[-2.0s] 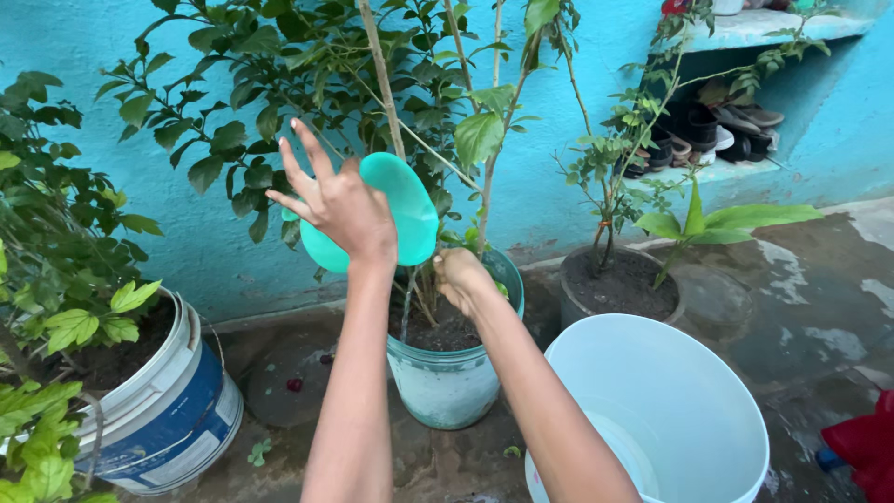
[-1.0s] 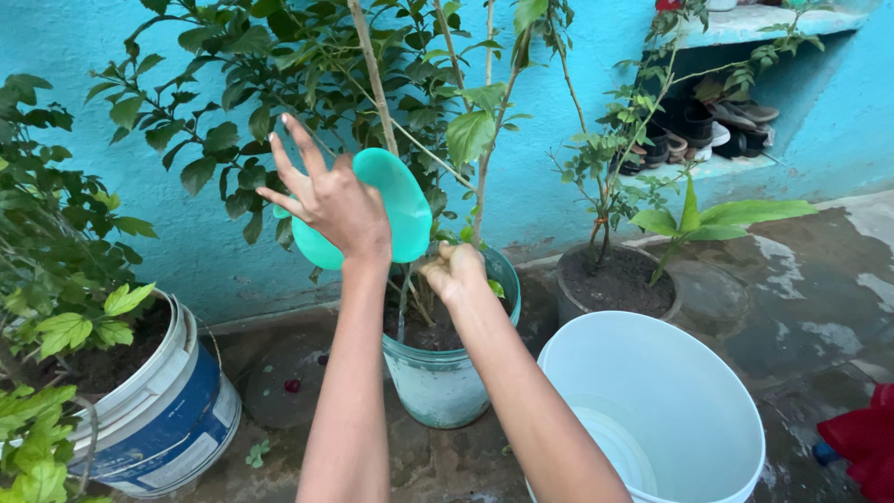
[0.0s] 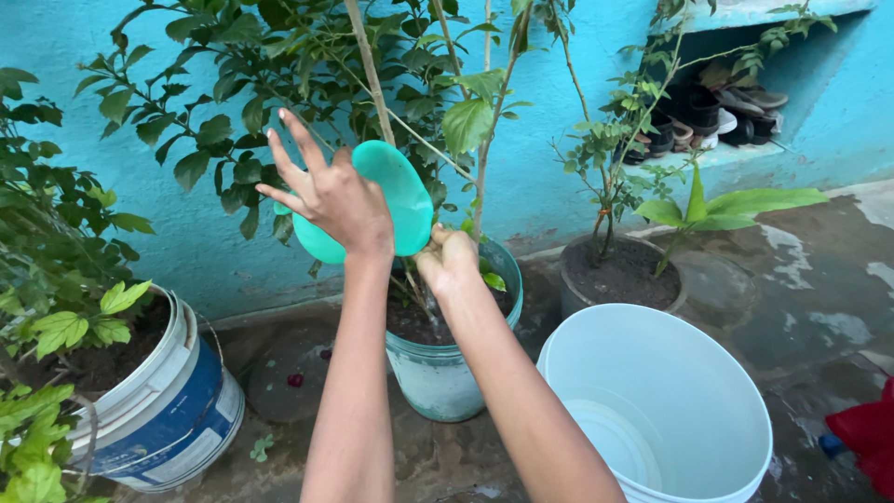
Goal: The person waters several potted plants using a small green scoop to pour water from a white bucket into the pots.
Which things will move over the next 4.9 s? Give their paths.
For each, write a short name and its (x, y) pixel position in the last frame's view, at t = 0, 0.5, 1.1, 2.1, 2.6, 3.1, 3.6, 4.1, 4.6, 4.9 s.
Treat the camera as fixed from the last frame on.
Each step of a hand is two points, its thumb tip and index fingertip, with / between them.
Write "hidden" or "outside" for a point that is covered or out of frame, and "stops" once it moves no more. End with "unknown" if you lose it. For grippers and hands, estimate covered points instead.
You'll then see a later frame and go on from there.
green plastic scoop: (366, 204) (369, 205) (375, 206) (380, 209) stops
left hand: (341, 164)/(354, 158) (348, 168)/(358, 156) (365, 189)/(365, 168) (373, 190)/(376, 180) (375, 192)/(377, 185) (375, 194)/(377, 190) (382, 194)/(386, 190) (382, 194)/(386, 186) (381, 194)/(383, 188) (375, 185)/(372, 171)
right hand: (435, 227)/(434, 220) (438, 225)/(437, 221) (446, 222)/(450, 217) (448, 225)/(454, 220) (444, 225)/(450, 219) (448, 225)/(456, 220) (451, 226)/(458, 221) (454, 225)/(460, 221) (454, 221)/(459, 217) (453, 220)/(457, 214)

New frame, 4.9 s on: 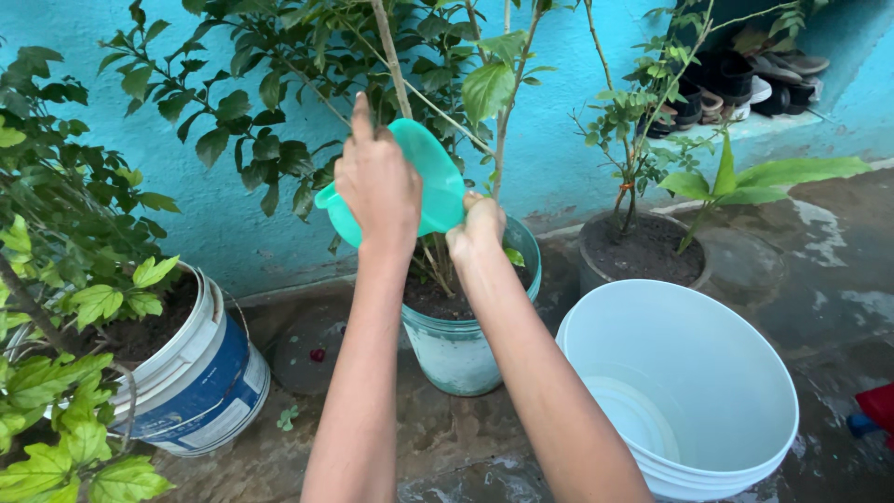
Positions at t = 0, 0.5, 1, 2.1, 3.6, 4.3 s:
green plastic scoop: (397, 184) (391, 184) (403, 199) (368, 162) (372, 166) (362, 159)
left hand: (388, 158)/(384, 143) (361, 159)/(353, 136) (361, 174)/(360, 152) (363, 133)/(351, 132) (394, 128)/(345, 107) (390, 121)/(351, 102)
right hand: (467, 195)/(472, 189) (459, 190)/(448, 179) (450, 206)/(440, 186) (448, 246)/(438, 236) (446, 208)/(440, 196) (438, 255)/(427, 235)

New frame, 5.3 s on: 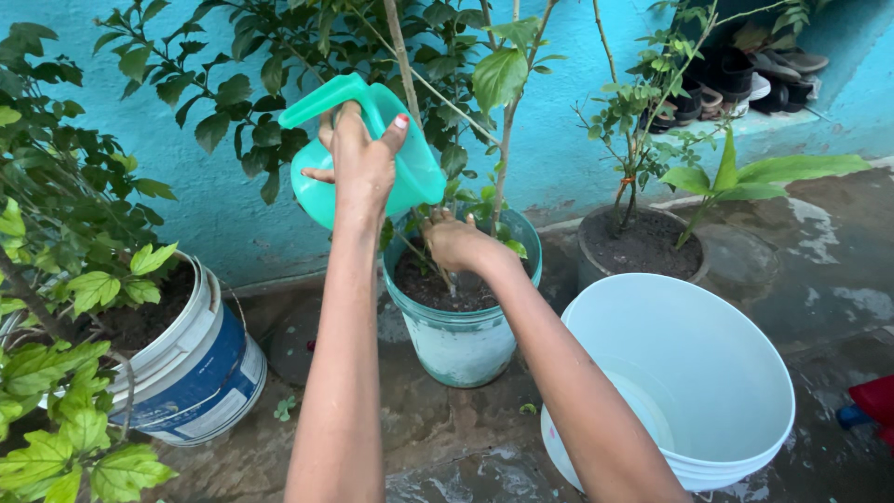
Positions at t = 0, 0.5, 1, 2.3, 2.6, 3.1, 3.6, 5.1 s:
left hand: (409, 123)/(361, 96) (409, 125)/(365, 105) (409, 126)/(364, 108) (412, 131)/(365, 108) (411, 133)/(367, 110) stops

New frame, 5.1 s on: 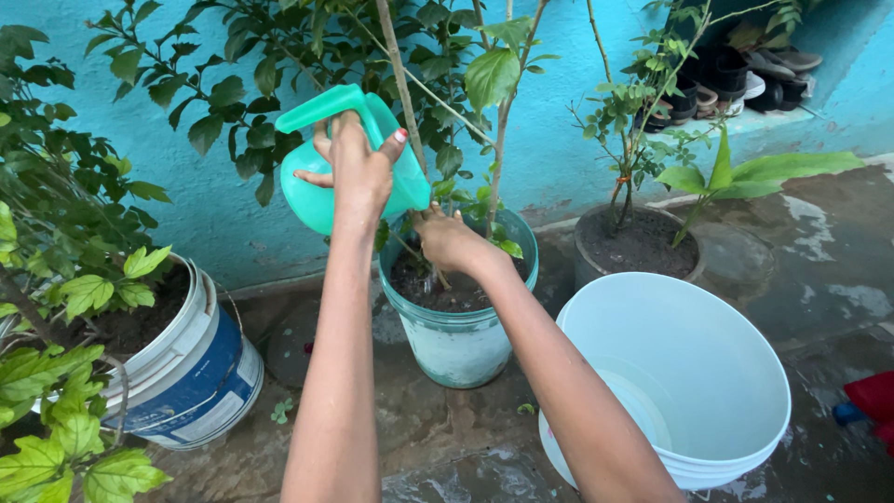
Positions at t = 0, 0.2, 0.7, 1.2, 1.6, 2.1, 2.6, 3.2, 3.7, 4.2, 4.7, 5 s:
left hand: (406, 137)/(366, 116) (410, 136)/(368, 113) (413, 138)/(372, 117) (416, 138)/(373, 117) (417, 139)/(370, 109) stops

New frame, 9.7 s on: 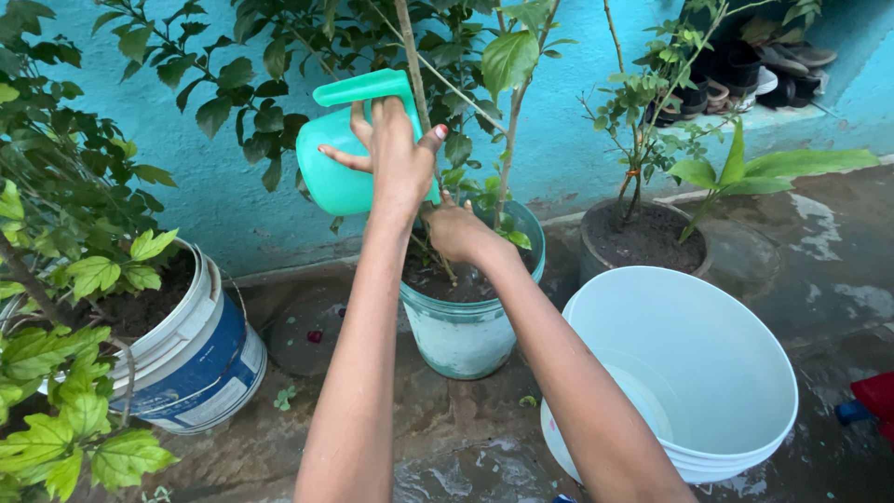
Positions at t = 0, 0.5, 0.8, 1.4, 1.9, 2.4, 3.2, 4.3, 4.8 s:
left hand: (447, 134)/(398, 98) (447, 138)/(399, 103) (449, 136)/(404, 103) (450, 139)/(411, 114) (453, 138)/(414, 114) (451, 141)/(414, 114) (454, 143)/(410, 99) (458, 148)/(419, 101) (462, 156)/(427, 106)
right hand: (444, 234)/(426, 216) (443, 232)/(432, 220) (443, 231)/(433, 220) (444, 233)/(430, 218) (444, 233)/(430, 221) (442, 234)/(430, 217) (442, 231)/(425, 204) (410, 230)/(411, 216) (410, 231)/(412, 199)

